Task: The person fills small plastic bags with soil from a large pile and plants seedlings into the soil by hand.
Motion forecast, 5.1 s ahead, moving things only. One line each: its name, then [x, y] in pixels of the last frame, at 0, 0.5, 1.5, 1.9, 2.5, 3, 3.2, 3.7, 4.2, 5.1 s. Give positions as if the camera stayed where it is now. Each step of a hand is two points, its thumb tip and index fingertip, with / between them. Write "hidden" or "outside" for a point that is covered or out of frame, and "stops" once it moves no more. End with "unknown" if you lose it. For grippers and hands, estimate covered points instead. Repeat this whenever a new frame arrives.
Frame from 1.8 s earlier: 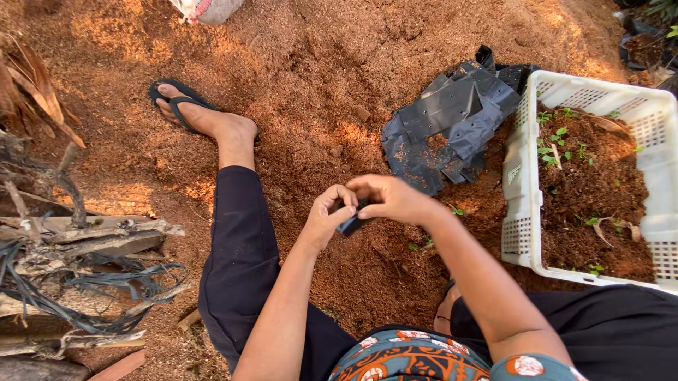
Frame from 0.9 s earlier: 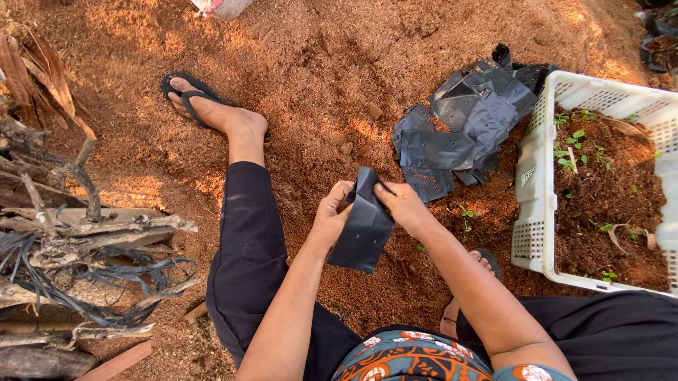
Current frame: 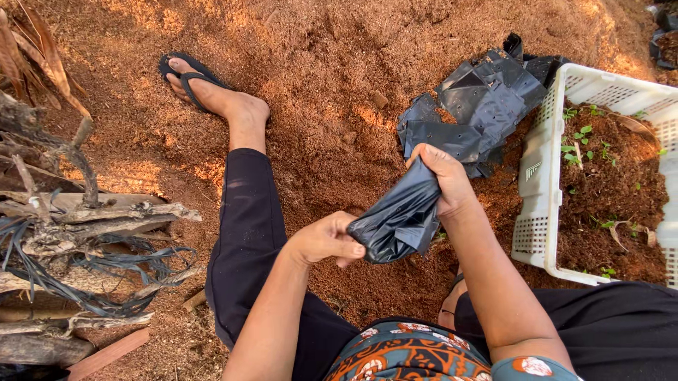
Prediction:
black plastic planting bag: [396, 217] [364, 229] [349, 219] [349, 226] [367, 216] [366, 217] [371, 216] [361, 223] [362, 225] [371, 225]
flat orange-brown shard: [378, 98] [378, 98] [378, 98] [378, 98] [374, 71] hidden hidden hidden [420, 134] [444, 104]
left hand: [369, 255]/[372, 258] [348, 252]/[350, 245] [343, 243]/[348, 232] [357, 235]/[360, 226] [356, 242]/[359, 235] [354, 238]/[357, 233] [358, 236]/[358, 231] [352, 241]/[352, 236] [347, 246]/[357, 244] [356, 238]/[357, 234]
right hand: [427, 144]/[418, 156] [354, 251]/[357, 241] [344, 182]/[344, 158] [352, 210]/[347, 209] [363, 97]/[371, 68] [365, 172]/[356, 152] [365, 181]/[367, 156] [348, 237]/[345, 219] [419, 99]/[420, 88] [360, 196]/[359, 185]

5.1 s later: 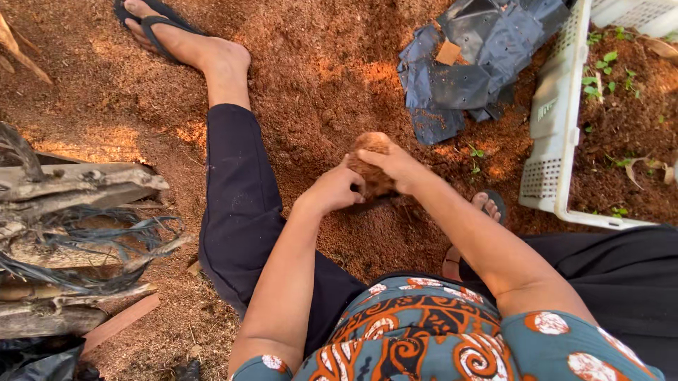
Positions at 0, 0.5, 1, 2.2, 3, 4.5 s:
black plastic planting bag: [373, 188] [354, 181] [350, 182] [353, 182] [352, 178] [346, 179]
left hand: [358, 203]/[358, 198] [341, 208]/[345, 207] [361, 207]/[361, 198] [375, 214]/[361, 198] [364, 212]/[364, 197] [336, 181]/[338, 156]
right hand: [360, 158]/[358, 146] [356, 194]/[357, 185] [380, 177]/[371, 163] [349, 91]/[345, 74] [386, 188]/[382, 171] [352, 187]/[352, 158]

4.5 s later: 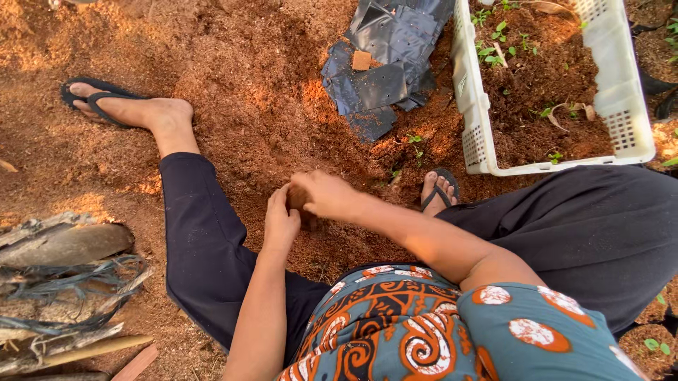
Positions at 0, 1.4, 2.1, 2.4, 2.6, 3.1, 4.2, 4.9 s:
left hand: [292, 208]/[288, 184] [308, 205]/[302, 188] [297, 207]/[291, 203] [299, 213]/[292, 202] [299, 211]/[292, 199] [300, 214]/[294, 202] [300, 211]/[296, 200] [285, 206]/[290, 190]
right hand: [305, 210]/[299, 183] [314, 196]/[315, 192] [329, 224]/[318, 209] [323, 215]/[316, 207] [317, 201]/[313, 196] [319, 194]/[312, 189] [306, 193]/[297, 191] [307, 231]/[305, 219]

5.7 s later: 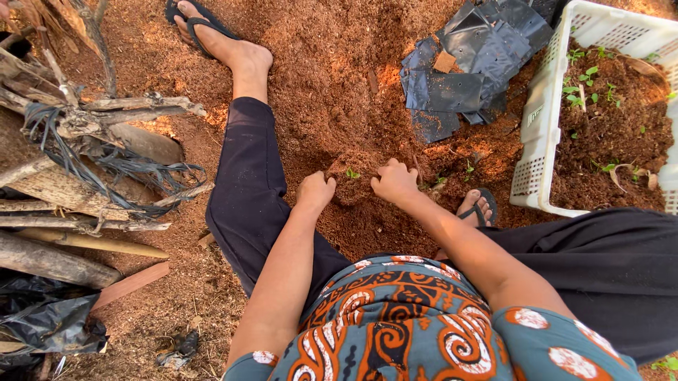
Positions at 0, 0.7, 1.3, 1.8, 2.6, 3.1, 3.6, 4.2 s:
black plastic planting bag: [353, 180] [355, 181] [370, 165] outside outside [563, 365] outside hidden
black plastic planting bag: [452, 91] [452, 91] [452, 91] [452, 91] [452, 91] [452, 91] [452, 91] [456, 107]
small green seedling: [352, 174] [354, 179] [367, 155] outside outside [574, 364] outside hidden
left hand: [331, 179]/[322, 181] [329, 178]/[325, 180] [342, 158]/[339, 157] [374, 156]/[370, 146] [370, 183]/[368, 180] [363, 180]/[363, 174] [375, 207]/[374, 195] [370, 167]/[364, 157]
right hand: [375, 177]/[380, 176] [381, 179]/[383, 179] [400, 170]/[411, 178] outside outside outside outside [416, 119]/[420, 105]

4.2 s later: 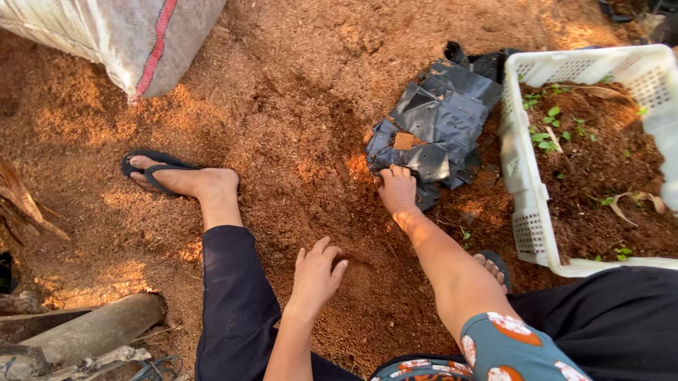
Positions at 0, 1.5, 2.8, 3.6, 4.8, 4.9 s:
black plastic planting bag: [418, 162] [364, 250] [328, 257] [324, 275] [349, 254] [351, 250]
black plastic planting bag: [424, 193] [414, 209] [405, 204] stops
left hand: [345, 262]/[338, 251] [327, 243]/[342, 238] [316, 296]/[317, 291] [313, 299]/[315, 291] [339, 290]/[339, 283] [339, 286]/[340, 278]
right hand: [382, 187]/[382, 173] [363, 235]/[373, 238] [304, 212]/[301, 203] [341, 239]/[343, 235] [402, 80]/[400, 92] [392, 111]/[398, 99]

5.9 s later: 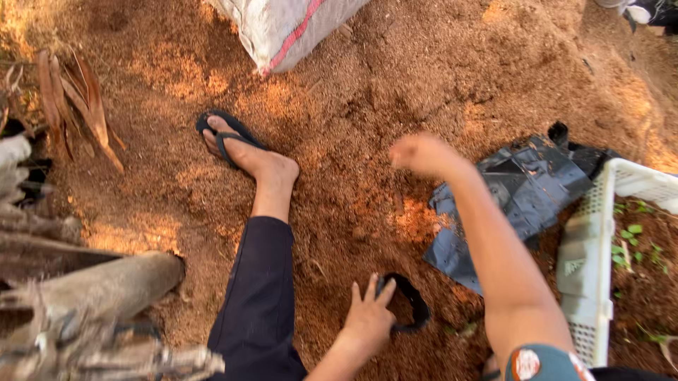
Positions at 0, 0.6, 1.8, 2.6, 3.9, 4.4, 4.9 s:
black plastic planting bag: [404, 303] [405, 306] [399, 306] [390, 303] [397, 309] [377, 288] [384, 305]
left hand: [377, 333]/[374, 330] [382, 342]/[392, 335] [382, 341]/[386, 334] [378, 335]/[392, 322] [372, 336]/[375, 319] [381, 320]/[379, 310] [370, 336]/[376, 319]
right hand: [394, 163]/[392, 155] [381, 203]/[378, 183] [364, 245]/[364, 236] [339, 234]/[343, 213] [388, 306]/[383, 306] [408, 272]/[407, 255] [390, 298]/[382, 271]

